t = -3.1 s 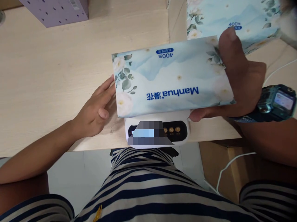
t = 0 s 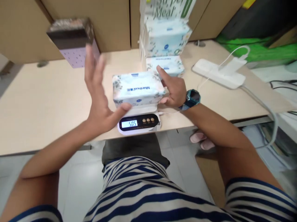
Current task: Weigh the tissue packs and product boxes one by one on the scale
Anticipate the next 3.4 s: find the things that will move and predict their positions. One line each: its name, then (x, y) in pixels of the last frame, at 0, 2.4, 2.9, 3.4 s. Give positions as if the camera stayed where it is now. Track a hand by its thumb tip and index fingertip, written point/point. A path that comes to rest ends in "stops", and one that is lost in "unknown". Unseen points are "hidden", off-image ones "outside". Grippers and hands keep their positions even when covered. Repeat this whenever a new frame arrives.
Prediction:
light blue floral Manhua tissue pack: (138, 90) hidden (116, 65) (108, 68)

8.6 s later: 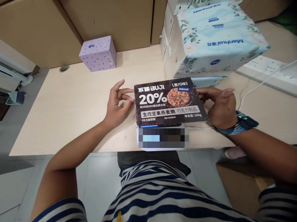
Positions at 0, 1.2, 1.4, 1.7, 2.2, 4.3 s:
dark brown chocolate oat crisp box: (169, 102) (169, 102) (169, 102) (169, 102) (169, 102) (203, 100)
left hand: (135, 103)/(124, 81) (131, 100)/(116, 79) (130, 99)/(116, 80) (129, 99)/(116, 79) (130, 100)/(120, 81) (156, 141)/(167, 127)
right hand: (234, 88)/(189, 96) (226, 86)/(188, 96) (226, 86)/(188, 96) (226, 86)/(188, 95) (225, 86)/(189, 94) (232, 99)/(220, 98)

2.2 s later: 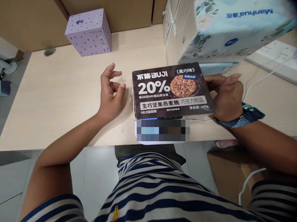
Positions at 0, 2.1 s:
dark brown chocolate oat crisp box: (171, 91) (206, 91)
left hand: (126, 89)/(114, 66) (155, 135)/(166, 120)
right hand: (240, 71)/(191, 84) (240, 89)/(224, 88)

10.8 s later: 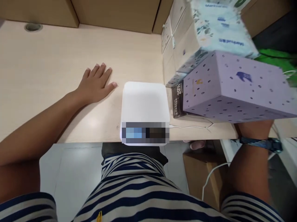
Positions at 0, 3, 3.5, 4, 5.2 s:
purple dotted box: (237, 86) (161, 94) (161, 94) (98, 50) outside
left hand: (117, 81)/(111, 69) (40, 93)/(73, 70) (114, 125)/(110, 80) (95, 67)/(83, 38) (54, 37)/(49, 27)
right hand: (228, 102)/(228, 86) (218, 118)/(222, 80) (179, 126)/(194, 80) unknown

